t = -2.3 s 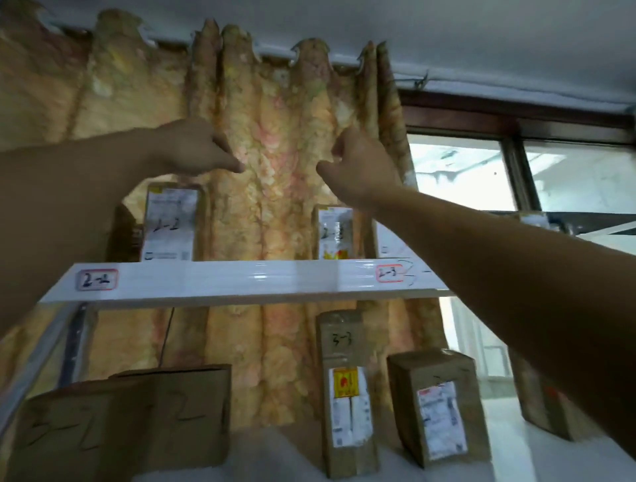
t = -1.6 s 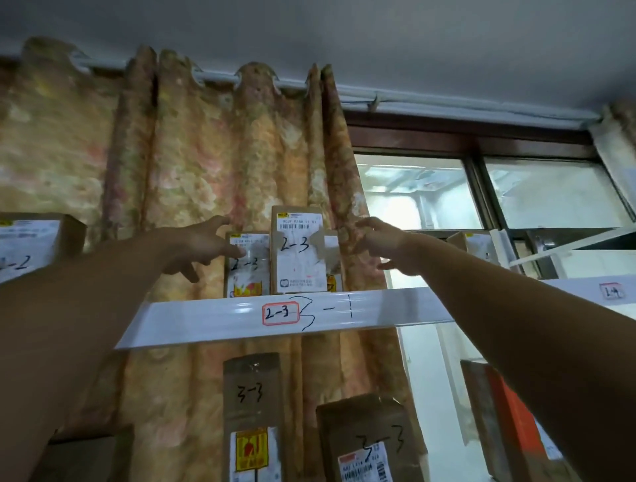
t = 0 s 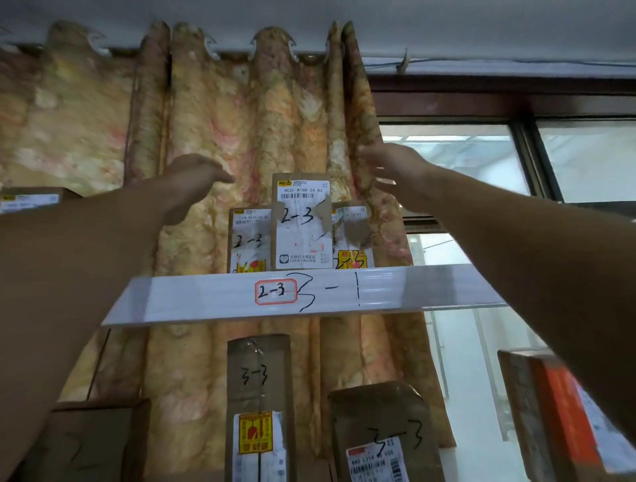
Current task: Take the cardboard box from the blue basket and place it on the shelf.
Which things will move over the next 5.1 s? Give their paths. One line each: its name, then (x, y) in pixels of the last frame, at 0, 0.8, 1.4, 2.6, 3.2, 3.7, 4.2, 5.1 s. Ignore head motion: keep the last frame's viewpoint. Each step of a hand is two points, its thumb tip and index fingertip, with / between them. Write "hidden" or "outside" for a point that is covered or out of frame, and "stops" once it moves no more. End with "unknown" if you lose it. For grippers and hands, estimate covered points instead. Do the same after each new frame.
small cardboard box marked 2-4: (521, 223) (521, 223) (521, 223) (598, 223) (632, 220) outside outside hidden
left hand: (238, 177)/(227, 166) (281, 182)/(274, 168) (517, 183)/(484, 188) (592, 259)/(589, 269) (632, 243)/(609, 254) outside outside unknown
right hand: (355, 151)/(355, 159) (325, 174)/(339, 162) (606, 180)/(605, 190) (613, 249)/(594, 249) outside outside outside outside

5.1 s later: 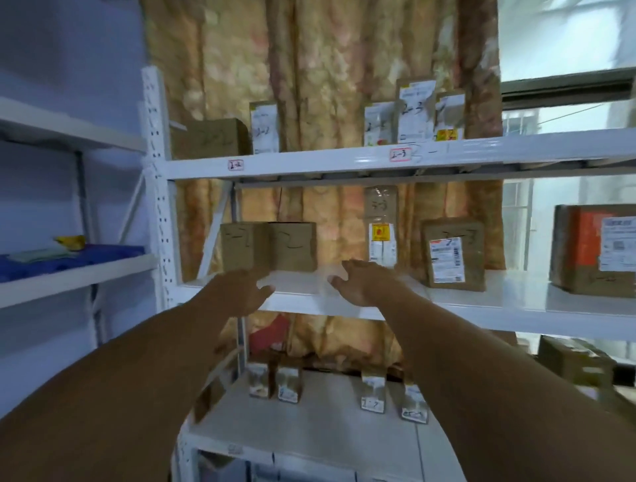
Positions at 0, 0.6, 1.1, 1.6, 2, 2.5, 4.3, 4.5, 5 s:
left hand: (278, 285)/(260, 267) (233, 266)/(221, 262) (230, 265)/(226, 260) (228, 273)/(226, 263) (227, 275)/(226, 261) (225, 277)/(226, 266) (226, 302)/(226, 303) (240, 310)/(245, 302) (235, 357)/(237, 354)
right hand: (332, 275)/(346, 258) (254, 263)/(268, 264) (230, 259)/(263, 248) (228, 265)/(252, 252) (278, 258)/(286, 247) (306, 256)/(324, 249) (270, 286)/(289, 275) (264, 301)/(284, 286) (258, 354)/(274, 337)

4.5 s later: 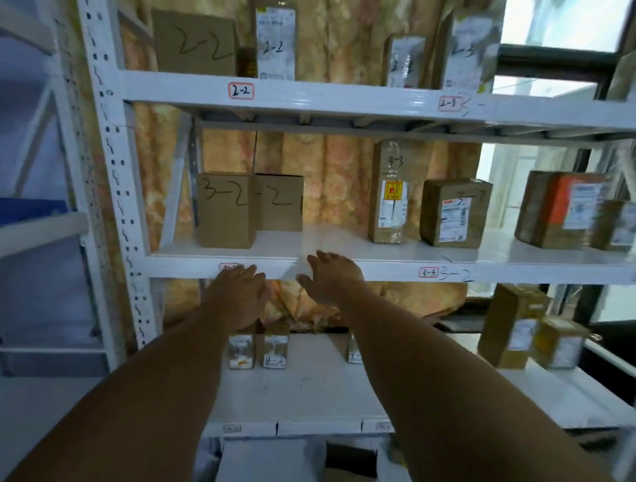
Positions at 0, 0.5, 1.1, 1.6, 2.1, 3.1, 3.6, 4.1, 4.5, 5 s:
small taped box marked 4-2 with orange spot: (240, 349) (242, 349) (243, 348) (244, 350) (230, 359) (237, 357) stops
small taped box marked 4-3: (354, 349) (354, 349) (354, 349) (354, 349) (354, 349) (354, 349) (363, 341) (361, 347) (355, 363) (358, 371)
small taped box marked 4-3: hidden (399, 341) (399, 341) (399, 341) (399, 341) (399, 341) (396, 344) (394, 348) (402, 356) (409, 366)
left hand: (267, 283)/(261, 273) (271, 339)/(263, 334) (238, 353)/(240, 324) (242, 345)/(248, 319) (233, 354)/(232, 337) (292, 332)/(289, 310) (374, 338)/(368, 312) (367, 343)/(363, 319) (362, 360)/(359, 344) (367, 366)/(361, 349)
right hand: (298, 271)/(310, 252) (298, 332)/(304, 310) (277, 338)/(278, 316) (280, 346)/(273, 323) (278, 347)/(271, 332) (330, 313)/(331, 305) (407, 344)/(397, 319) (408, 345)/(399, 323) (416, 351)/(408, 335) (423, 360)/(416, 344)

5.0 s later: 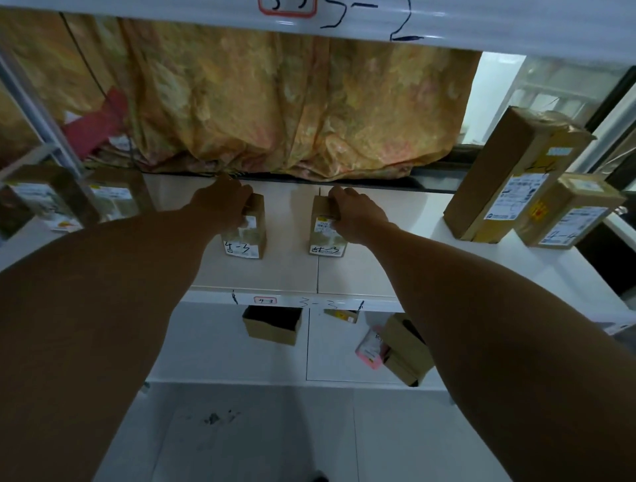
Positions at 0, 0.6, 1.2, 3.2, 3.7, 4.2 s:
small taped box marked 4-3: (328, 229) (328, 229) (309, 229) hidden hidden hidden
right hand: (336, 223)/(333, 198) (343, 225)/(330, 195) (323, 225)/(313, 200) (594, 209)/(581, 165) (600, 217)/(576, 176) (605, 236)/(586, 185)

